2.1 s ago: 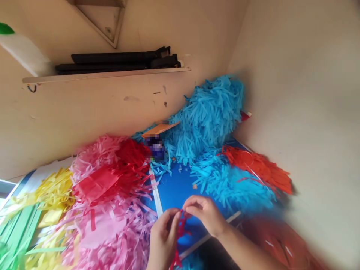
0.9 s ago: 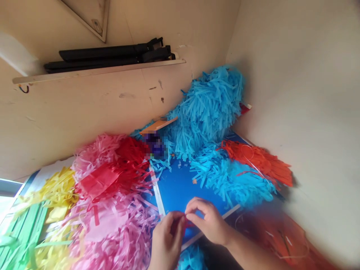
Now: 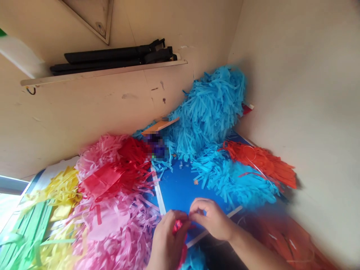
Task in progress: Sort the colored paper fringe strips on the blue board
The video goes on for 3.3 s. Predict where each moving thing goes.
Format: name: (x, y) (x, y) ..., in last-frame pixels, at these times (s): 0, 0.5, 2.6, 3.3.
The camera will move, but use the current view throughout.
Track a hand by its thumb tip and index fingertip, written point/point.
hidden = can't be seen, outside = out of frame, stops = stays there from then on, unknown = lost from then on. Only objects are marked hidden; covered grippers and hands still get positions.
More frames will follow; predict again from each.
red paper tassel: (181, 240) (185, 242) (201, 231) (187, 241)
thin white string: hidden (219, 241) (237, 169) (194, 216)
left hand: (187, 220)/(188, 222) (186, 215)/(183, 214) (195, 209)/(195, 211) (184, 211)/(183, 211)
right hand: (187, 216)/(190, 222) (188, 212)/(186, 215) (238, 172)/(237, 176) (191, 215)/(193, 221)

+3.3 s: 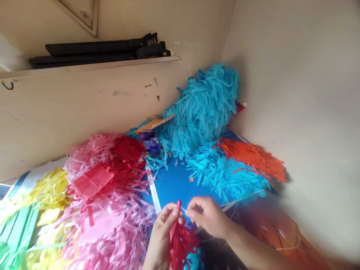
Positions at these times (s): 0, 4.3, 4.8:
red paper tassel: (182, 238) (174, 247) (174, 247)
pink paper tassel: hidden (27, 167) (147, 208)
thin white string: (188, 213) hidden (175, 190)
left hand: (179, 209)/(177, 208) (6, 162)/(13, 160) (154, 198)/(154, 198)

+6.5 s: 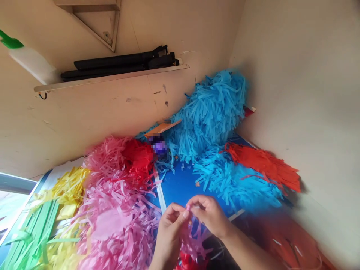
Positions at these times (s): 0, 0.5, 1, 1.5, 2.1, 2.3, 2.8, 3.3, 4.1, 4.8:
pink paper tassel: (191, 236) (190, 236) (190, 233) (194, 235) (194, 236) (194, 236) (193, 235) (186, 237) (192, 241) (189, 251)
thin white string: (194, 208) (199, 211) (199, 208) (199, 206) (200, 208) (200, 209) (201, 209) (194, 216) (198, 215) hidden
left hand: (187, 211)/(184, 215) (190, 214)/(188, 216) (189, 215)/(193, 215) (188, 211)/(195, 216) (189, 213)/(190, 213) (190, 215)/(191, 215) (192, 214)/(192, 215) (185, 207)/(186, 210) (192, 220)/(189, 223) unknown
right hand: (187, 207)/(185, 210) (190, 210)/(189, 213) (193, 203)/(191, 208) (190, 206)/(187, 209) (194, 207)/(190, 209) (195, 208)/(191, 211) (193, 209)/(192, 208) (187, 214)/(191, 223) (190, 219)/(192, 221) unknown

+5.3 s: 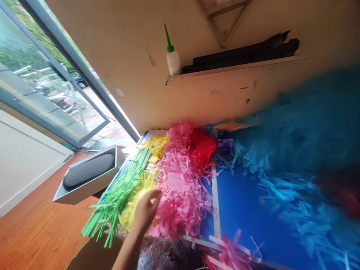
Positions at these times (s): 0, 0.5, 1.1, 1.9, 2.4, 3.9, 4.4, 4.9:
pale yellow fringed paper sheet: (141, 197) (141, 197) (140, 205) (76, 174) (229, 190) (251, 195) (254, 192) (250, 195)
left hand: (165, 198)/(167, 200) (148, 207)/(147, 204) (145, 199)/(141, 201) (54, 176)/(65, 161) (232, 204)/(238, 207) (240, 212)/(242, 205) (241, 209)/(244, 202) (233, 205)/(237, 209)

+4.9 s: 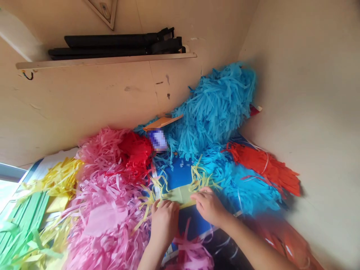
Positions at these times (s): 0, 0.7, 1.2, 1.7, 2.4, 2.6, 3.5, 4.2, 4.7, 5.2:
left hand: (176, 209)/(180, 209) (172, 196)/(173, 201) (171, 193)/(171, 199) (173, 201)/(180, 203) (170, 198)/(175, 198) (169, 198)/(172, 199) (171, 195)/(175, 197) (170, 201)/(174, 203) (168, 198)/(168, 202) (172, 199)/(177, 201)
right hand: (200, 197)/(192, 198) (190, 189)/(190, 190) (188, 188)/(189, 190) (190, 196)/(188, 195) (188, 195)/(186, 194) (190, 188)/(190, 190) (184, 189)/(184, 190) (186, 190)/(187, 193) (189, 188)/(191, 189) (185, 193)/(187, 195)

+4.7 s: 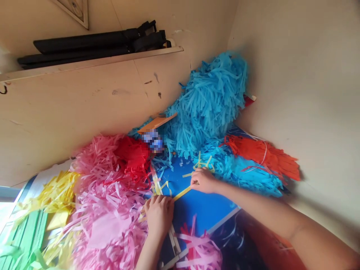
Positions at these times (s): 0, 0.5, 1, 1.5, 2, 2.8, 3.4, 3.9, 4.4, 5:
pale yellow fringed paper sheet: (182, 194) (182, 194) (182, 194) (180, 194) (182, 194) (185, 191) (181, 194) (199, 227) (187, 235) (167, 230)
left hand: (171, 199)/(172, 202) (174, 199)/(180, 201) (175, 197)/(178, 200) (175, 196)/(177, 201) (172, 201)/(177, 199) (173, 198)/(180, 193) (177, 196)/(181, 198) (180, 214)/(185, 213) (177, 216)/(180, 210) (157, 208)/(164, 212)
right hand: (191, 185)/(194, 187) (188, 192)/(190, 193) (185, 190)/(188, 192) (183, 192)/(184, 190) (189, 189)/(191, 190) (191, 183)/(193, 186) (182, 192)/(184, 194) (185, 218)/(187, 213) (177, 210)/(180, 205) (164, 178)/(168, 180)

